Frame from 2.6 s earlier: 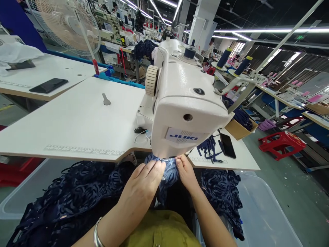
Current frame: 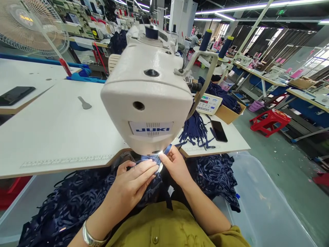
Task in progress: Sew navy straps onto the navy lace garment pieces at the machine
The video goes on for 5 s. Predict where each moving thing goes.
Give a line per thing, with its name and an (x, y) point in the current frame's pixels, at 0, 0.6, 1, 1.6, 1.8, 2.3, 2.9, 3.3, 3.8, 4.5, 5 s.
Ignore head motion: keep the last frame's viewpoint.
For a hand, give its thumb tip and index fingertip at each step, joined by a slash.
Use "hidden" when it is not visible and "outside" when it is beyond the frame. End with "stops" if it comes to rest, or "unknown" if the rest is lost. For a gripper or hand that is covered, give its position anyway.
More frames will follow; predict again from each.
navy lace bra piece: (150, 177) (152, 177) (155, 179) (157, 179) (157, 179) (155, 180) (157, 179) (158, 177) (157, 178) (159, 176) (157, 192)
left hand: (149, 177)/(159, 167) (153, 176)/(161, 167) (154, 170)/(160, 162) (154, 169)/(159, 160) (155, 169)/(159, 160) (155, 172)/(156, 161) (157, 172)/(159, 162) (158, 170)/(160, 160) (156, 170)/(158, 159) (157, 171)/(162, 160) (151, 183)/(149, 194)
right hand: (160, 155)/(163, 155) (163, 151)/(166, 153) (157, 147)/(155, 145) (156, 147)/(152, 146) (156, 146)/(151, 145) (153, 145)/(148, 136) (157, 146)/(151, 142) (156, 144)/(151, 138) (155, 144)/(150, 143) (163, 160)/(164, 167) (158, 173)/(155, 173)

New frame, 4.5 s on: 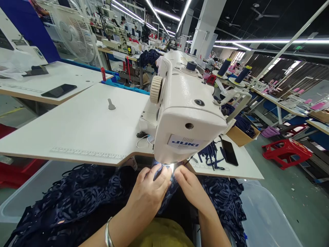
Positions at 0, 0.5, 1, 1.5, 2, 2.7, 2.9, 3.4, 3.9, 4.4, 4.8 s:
navy lace bra piece: (169, 187) (166, 203) (169, 190) (170, 188) (174, 182) (177, 182) (174, 180) (165, 173) stops
left hand: (168, 181)/(174, 170) (162, 192)/(157, 203) (162, 186)/(172, 174) (164, 182)/(172, 170) (170, 184)/(169, 170) (175, 192)/(173, 171) (161, 187)/(165, 173) (155, 185)/(170, 176) (154, 184)/(168, 174) stops
right hand: (175, 171)/(174, 179) (170, 183)/(166, 182) (173, 169)/(173, 168) (174, 164)/(175, 164) (186, 170)/(186, 172) (198, 175)/(200, 180) (198, 172)/(197, 171) (176, 170)/(172, 164) (174, 165)/(169, 169) (174, 164)/(171, 171) (174, 164)/(172, 172)

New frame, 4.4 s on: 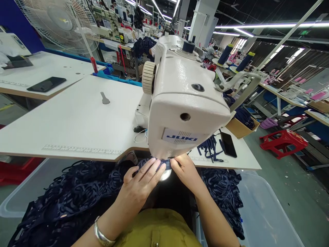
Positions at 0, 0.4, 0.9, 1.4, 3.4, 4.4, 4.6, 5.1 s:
navy lace bra piece: (161, 165) (162, 166) (159, 166) (162, 166) (167, 184) (159, 198) (162, 198) (164, 197)
left hand: (151, 178)/(166, 167) (153, 179)/(166, 167) (151, 180)/(163, 167) (153, 180)/(163, 167) (50, 150)/(51, 160) (153, 191)/(160, 183) (154, 191)/(161, 185) (158, 194)/(163, 186)
right hand: (172, 158)/(169, 165) (172, 158)/(171, 166) (171, 158)/(168, 166) (173, 157)/(169, 156) (231, 166)/(228, 163) (166, 186)/(159, 177) (169, 187)/(161, 176) (174, 180)/(169, 177)

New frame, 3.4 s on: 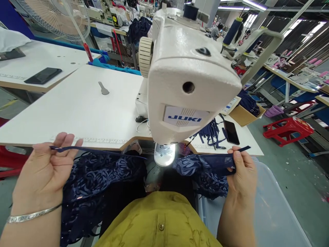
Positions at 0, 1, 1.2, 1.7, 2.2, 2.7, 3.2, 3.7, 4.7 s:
navy lace bra piece: (170, 168) (163, 180) (166, 181) (168, 180) (164, 183) (164, 182) (166, 179) stops
left hand: (54, 138)/(56, 148) (157, 175)/(163, 168) (158, 175)/(165, 169) (161, 177)/(166, 170) (160, 173)/(162, 175) (164, 176)/(165, 175) (167, 182)/(167, 187) (165, 178)/(168, 177) (164, 184)/(166, 181)
right hand: (234, 151)/(230, 149) (169, 170)/(162, 162) (173, 171)/(164, 161) (176, 165)/(172, 162) (168, 180)/(166, 181) (167, 174)/(165, 178) (168, 179)/(166, 179) (170, 173)/(167, 173) (171, 178)/(172, 184)

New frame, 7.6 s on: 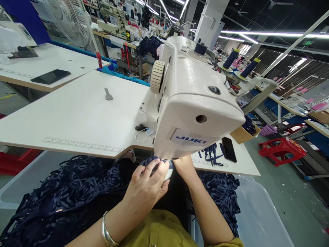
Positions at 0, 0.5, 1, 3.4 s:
navy lace bra piece: (160, 165) (157, 165) (161, 165) (142, 206)
right hand: (171, 151)/(167, 155) (169, 149)/(164, 146) (172, 149)/(169, 147) (155, 209)/(153, 196)

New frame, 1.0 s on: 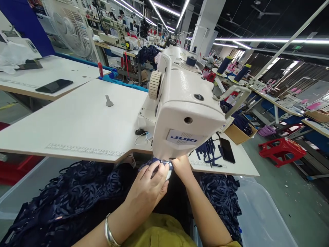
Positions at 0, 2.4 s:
navy lace bra piece: (160, 167) (142, 207)
right hand: (171, 151)/(168, 149) (155, 210)/(153, 197)

